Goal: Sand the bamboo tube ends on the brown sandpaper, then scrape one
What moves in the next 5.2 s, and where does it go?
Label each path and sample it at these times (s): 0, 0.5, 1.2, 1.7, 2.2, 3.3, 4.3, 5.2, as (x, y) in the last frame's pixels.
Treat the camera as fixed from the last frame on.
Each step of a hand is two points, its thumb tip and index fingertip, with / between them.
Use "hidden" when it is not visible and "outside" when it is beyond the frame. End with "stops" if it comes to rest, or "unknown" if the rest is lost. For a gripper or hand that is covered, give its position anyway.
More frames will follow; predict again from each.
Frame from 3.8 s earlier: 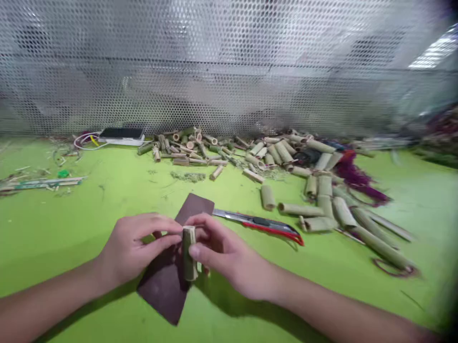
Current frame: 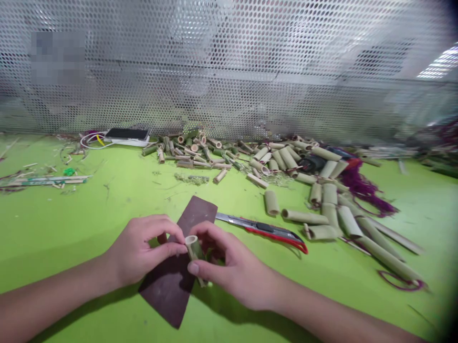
short green bamboo tube: (198, 260) (197, 266) (195, 260) (199, 241) (199, 248) (192, 253) (195, 249) (194, 256)
left hand: (184, 245)/(185, 247) (182, 247)/(181, 255) (182, 243)/(180, 252) (173, 227)/(168, 240) (164, 204)/(164, 195) (181, 241)/(183, 251) (177, 238)/(181, 251) (186, 244)/(189, 243)
right hand: (182, 271)/(188, 248) (184, 276)/(185, 252) (182, 267)/(188, 247) (194, 235)/(193, 228) (191, 252)/(192, 239) (184, 264)/(186, 248) (188, 245)/(190, 237) (185, 263)/(188, 242)

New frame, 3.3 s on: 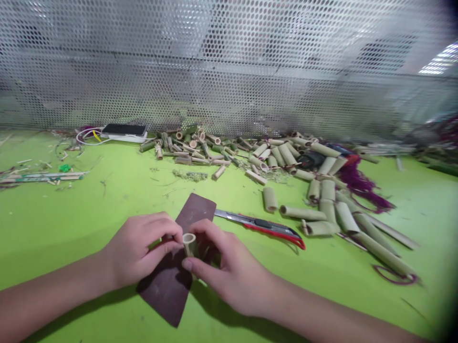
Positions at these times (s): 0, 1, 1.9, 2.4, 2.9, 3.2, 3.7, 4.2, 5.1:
short green bamboo tube: (190, 250) (193, 246) (192, 252) (193, 252) (195, 254) (195, 254) (195, 264) (195, 269) (196, 248)
left hand: (179, 238)/(180, 247) (175, 235)/(178, 247) (184, 240)/(187, 240) (177, 239)/(193, 230) (176, 241)/(191, 235) (177, 241)/(189, 237) (176, 246)/(180, 245) (175, 246)/(179, 250) (180, 231)/(183, 221)
right hand: (182, 261)/(184, 245) (186, 242)/(188, 234) (182, 260)/(186, 239) (187, 249)/(189, 235) (188, 250)/(189, 238) (188, 248)/(191, 239) (182, 260)/(187, 247) (178, 277)/(185, 253) (185, 253)/(188, 232)

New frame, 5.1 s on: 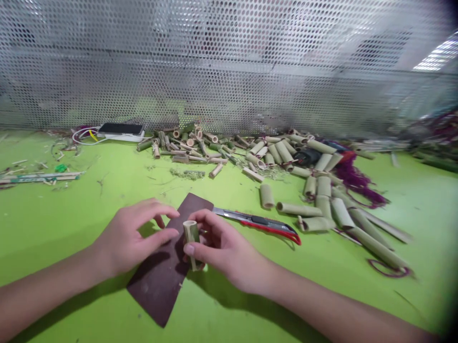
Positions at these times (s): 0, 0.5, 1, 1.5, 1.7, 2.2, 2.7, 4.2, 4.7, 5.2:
short green bamboo tube: (192, 245) (189, 252) (189, 255) (189, 260) (189, 261) (188, 257) (203, 221) (190, 255) (191, 247) (197, 263)
left hand: (177, 229)/(180, 219) (180, 239)/(183, 240) (180, 239)/(180, 245) (177, 239)/(180, 246) (175, 239)/(177, 246) (175, 236)/(175, 246) (133, 176)/(133, 177) (177, 234)/(179, 242) (186, 239)/(186, 235) (179, 246)/(183, 246)
right hand: (182, 250)/(185, 229) (174, 263)/(181, 240) (174, 276)/(180, 245) (171, 272)/(178, 250) (170, 272)/(179, 250) (170, 272)/(177, 247) (199, 214)/(196, 213) (171, 270)/(180, 244) (176, 260)/(183, 234) (185, 254)/(180, 258)

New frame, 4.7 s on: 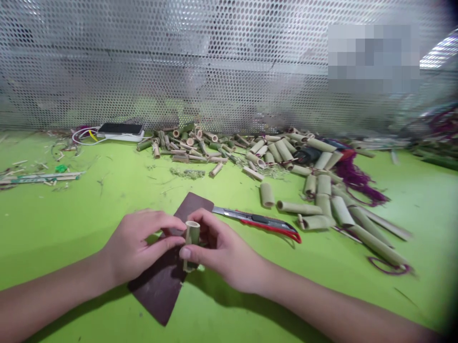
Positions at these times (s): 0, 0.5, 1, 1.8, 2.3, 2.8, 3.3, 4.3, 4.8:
short green bamboo tube: (191, 246) (198, 262) (200, 269) (196, 259) (193, 258) (192, 254) (193, 262) (192, 240) (194, 238)
left hand: (186, 237)/(186, 234) (179, 245)/(184, 244) (182, 254)/(180, 257) (175, 235)/(182, 239) (175, 237)/(175, 242) (179, 238)/(179, 236) (178, 245)/(184, 245) (184, 244)/(184, 238) (183, 238)/(188, 238)
right hand: (176, 259)/(183, 233) (185, 253)/(180, 257) (180, 258)/(183, 271) (184, 246)/(178, 249) (179, 248)/(175, 247) (177, 253)/(180, 240) (177, 265)/(177, 244) (175, 267)/(181, 239) (176, 250)/(180, 234)

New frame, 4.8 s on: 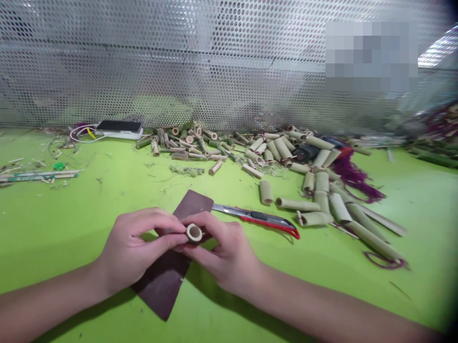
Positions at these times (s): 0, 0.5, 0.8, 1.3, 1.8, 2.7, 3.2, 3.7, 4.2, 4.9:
left hand: (183, 235)/(188, 235) (181, 233)/(187, 239) (182, 233)/(186, 241) (184, 238)/(183, 246) (180, 233)/(185, 237) (179, 233)/(184, 239) (175, 228)/(179, 235) (180, 234)/(186, 232) (174, 240)/(177, 241) (173, 240)/(177, 248)
right hand: (176, 246)/(180, 230) (176, 245)/(179, 234) (178, 245)/(181, 235) (179, 247)/(181, 235) (181, 240)/(185, 233) (180, 239)/(188, 230) (181, 237)/(189, 228) (185, 234)/(191, 231) (186, 236)/(190, 236) (185, 235)/(188, 237)

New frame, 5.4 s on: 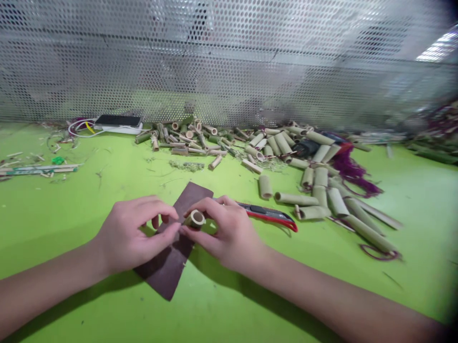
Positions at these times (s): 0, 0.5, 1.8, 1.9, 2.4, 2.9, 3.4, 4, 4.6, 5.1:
short green bamboo tube: (196, 220) (192, 228) (183, 246) (183, 246) (186, 243) (186, 247) (186, 246) (188, 239) (187, 243) (186, 244)
left hand: (176, 222)/(180, 225) (184, 227)/(185, 228) (180, 225)/(182, 232) (180, 225)/(180, 234) (178, 226)/(175, 238) (178, 228)/(183, 232) (182, 230)/(183, 229) (172, 223)/(176, 227) (179, 229)/(180, 228) (178, 235)/(180, 230)
right hand: (184, 228)/(192, 218) (178, 241)/(187, 228) (167, 260)/(175, 240) (165, 261)/(174, 241) (172, 259)/(179, 238) (168, 264)/(179, 242) (166, 260)/(178, 244) (170, 252)/(182, 235) (167, 256)/(178, 241) (167, 259)/(179, 243)

